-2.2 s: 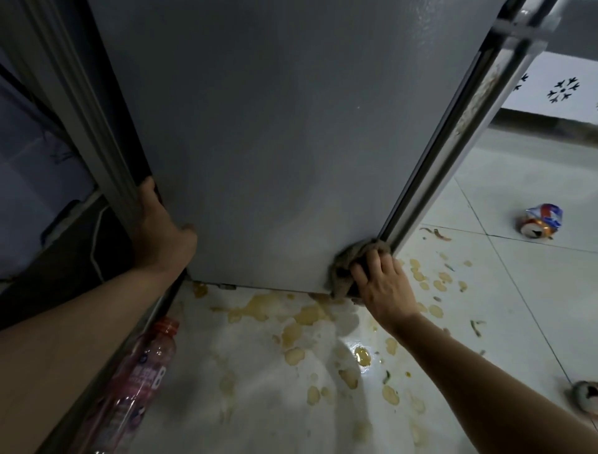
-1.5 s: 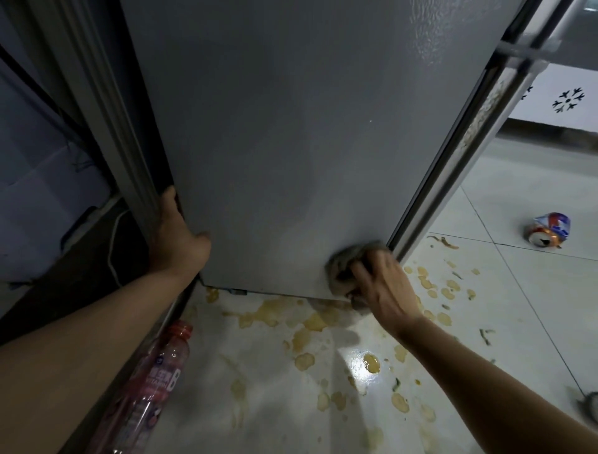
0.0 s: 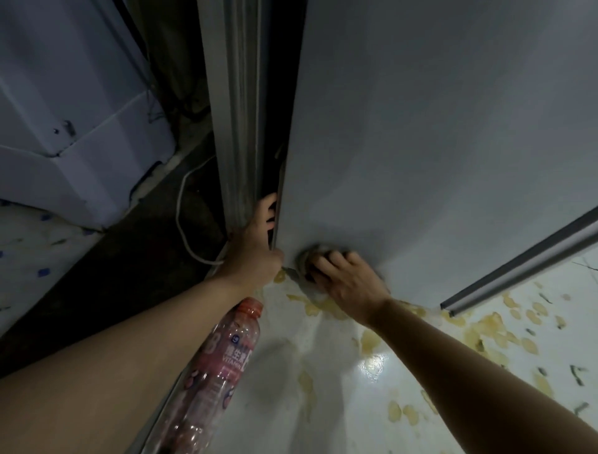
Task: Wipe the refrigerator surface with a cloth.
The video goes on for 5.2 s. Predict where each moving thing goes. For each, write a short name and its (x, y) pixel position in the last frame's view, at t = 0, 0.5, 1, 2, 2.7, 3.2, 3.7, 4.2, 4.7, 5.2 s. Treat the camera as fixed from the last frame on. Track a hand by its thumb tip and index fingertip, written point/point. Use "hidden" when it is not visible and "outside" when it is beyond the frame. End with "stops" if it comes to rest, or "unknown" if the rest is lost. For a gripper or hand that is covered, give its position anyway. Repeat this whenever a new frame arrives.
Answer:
gray-brown cleaning cloth: (329, 265) (289, 212) (299, 259) (339, 276) (471, 316) (547, 318) outside outside (528, 243) (454, 302)
left hand: (282, 249)/(278, 193) (248, 250)/(248, 208) (243, 258)/(242, 219) (288, 257)/(275, 202) (323, 272)/(299, 219) (461, 263)/(468, 197) outside outside (490, 241)/(543, 211) (447, 289)/(464, 270)
right hand: (328, 281)/(314, 269) (295, 231)/(268, 209) (283, 279)/(253, 258) (335, 301)/(305, 280) (453, 327)/(432, 301) outside/(596, 306) outside outside (561, 251)/(565, 254) (477, 304)/(477, 299)

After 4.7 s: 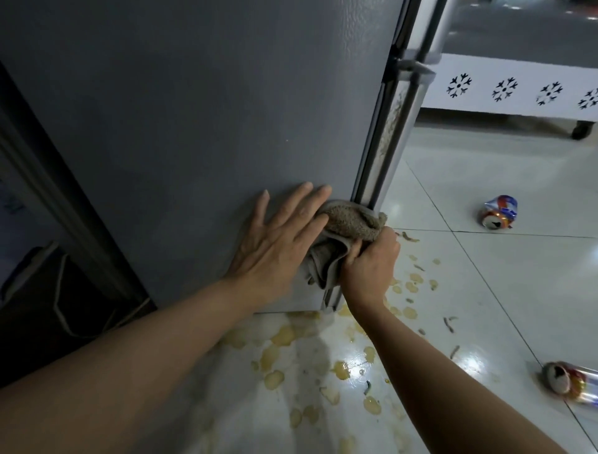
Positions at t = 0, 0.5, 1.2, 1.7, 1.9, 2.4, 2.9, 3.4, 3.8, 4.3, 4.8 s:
gray-brown cleaning cloth: (341, 236) (328, 297) (325, 327) (383, 335) (459, 299) hidden hidden hidden hidden hidden hidden
left hand: (285, 248)/(320, 214) (285, 294)/(307, 272) (274, 306)/(297, 289) (274, 323)/(327, 269) (290, 238)/(380, 164) unknown
right hand: (362, 236)/(368, 237) (344, 294)/(346, 289) (340, 321)/(340, 320) (402, 317)/(410, 305) (495, 270)/(490, 253) unknown

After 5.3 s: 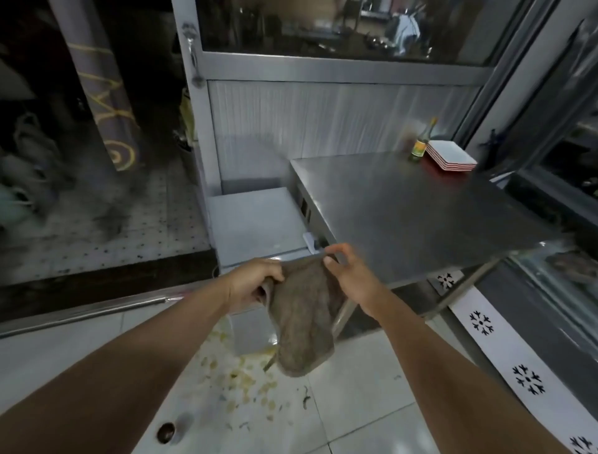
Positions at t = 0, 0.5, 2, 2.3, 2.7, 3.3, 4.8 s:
gray-brown cleaning cloth: (305, 312) (287, 274) (249, 268) (283, 263) (263, 267) (307, 260) (294, 284)
left hand: (285, 278)/(285, 277) (265, 269)/(249, 256) (218, 285)/(215, 267) (226, 285)/(228, 267) (227, 287)/(230, 273) (232, 282)/(230, 274) (237, 294)/(224, 287)
right hand: (322, 256)/(322, 251) (301, 262)/(294, 258) (247, 283)/(234, 265) (277, 278)/(276, 252) (264, 277)/(257, 263) (305, 266)/(303, 253) (286, 287)/(288, 281)

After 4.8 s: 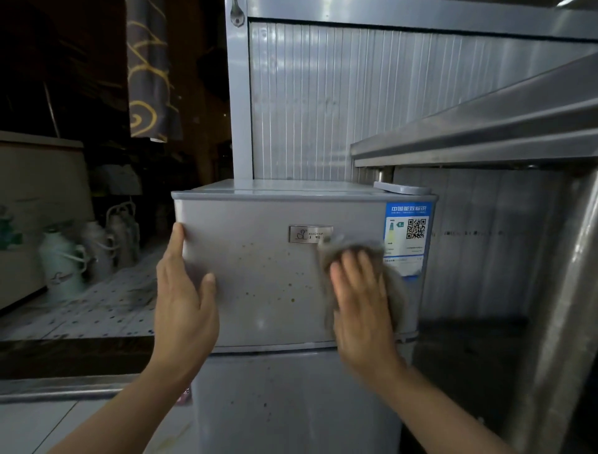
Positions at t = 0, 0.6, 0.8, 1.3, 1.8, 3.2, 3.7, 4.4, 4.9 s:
gray-brown cleaning cloth: (357, 279) (311, 271) (298, 260) (254, 268) (215, 288) (259, 322) (323, 328) (409, 260) (398, 369)
left hand: (211, 272)/(174, 221) (199, 289)/(172, 227) (191, 301)/(176, 243) (180, 326)/(179, 278) (141, 346)/(132, 297) (211, 323)/(196, 318) (210, 324)/(192, 325) (208, 327)/(194, 328) (208, 328)/(191, 322)
right hand: (337, 299)/(340, 254) (296, 297)/(279, 257) (280, 280)/(256, 237) (239, 288)/(205, 250) (208, 326)/(184, 298) (253, 341)/(226, 312) (299, 348)/(304, 303) (408, 253)/(445, 237) (399, 368)/(420, 353)

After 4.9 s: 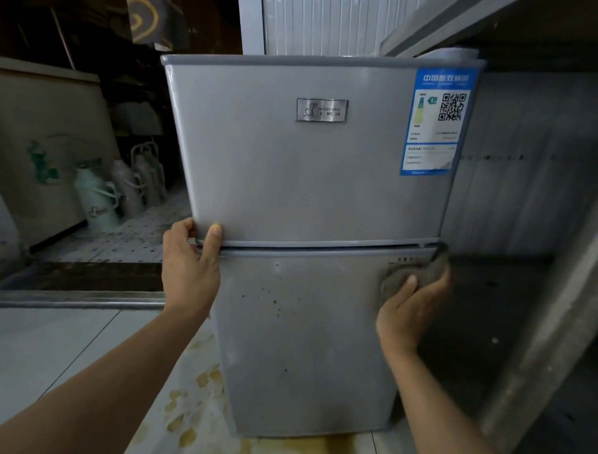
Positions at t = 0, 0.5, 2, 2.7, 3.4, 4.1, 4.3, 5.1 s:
gray-brown cleaning cloth: (413, 277) (383, 279) (255, 256) (296, 261) (224, 254) (243, 300) (274, 269) (340, 333)
left hand: (215, 223)/(200, 220) (215, 275)/(212, 270) (197, 228)/(203, 246) (196, 230)/(201, 250) (160, 267)/(177, 264) (168, 286)/(181, 283) (205, 289)/(208, 286) (228, 307)/(211, 297)
right hand: (414, 273)/(439, 263) (354, 280)/(392, 259) (236, 275)/(222, 244) (265, 276)/(274, 244) (206, 273)/(193, 251) (246, 319)/(211, 305) (265, 281)/(240, 258) (323, 359)/(311, 326)

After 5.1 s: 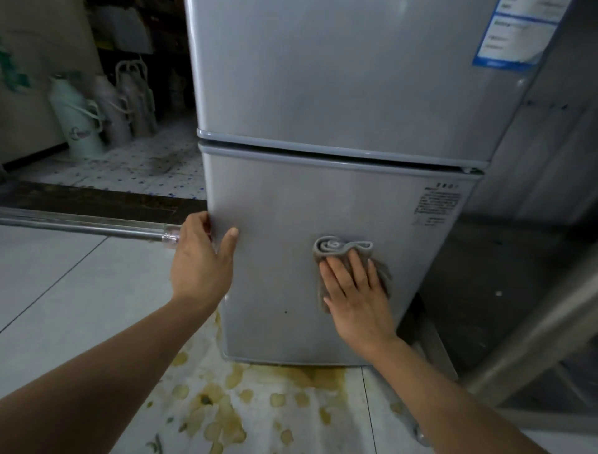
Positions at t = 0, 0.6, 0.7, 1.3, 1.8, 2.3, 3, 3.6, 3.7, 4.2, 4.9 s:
gray-brown cleaning cloth: (350, 268) (402, 265) (416, 248) (379, 279) (310, 302) (271, 310) (244, 265) (241, 343) (248, 349) (272, 313) (298, 335)
left hand: (232, 225)/(212, 214) (230, 232)/(215, 223) (227, 250)/(216, 243) (231, 272)/(219, 271) (231, 273)/(219, 271) (201, 321)/(218, 290) (175, 327)/(188, 299) (159, 349)/(173, 323) (163, 347)/(178, 322) (224, 329)/(223, 312) (239, 321)/(222, 311)
right hand: (328, 293)/(321, 256) (372, 265)/(426, 254) (390, 241)/(445, 231) (349, 279)/(382, 253) (315, 317)/(279, 300) (277, 325)/(249, 313) (230, 285)/(215, 267) (221, 362)/(210, 345) (226, 374)/(202, 359) (271, 329)/(244, 316) (297, 341)/(283, 338)

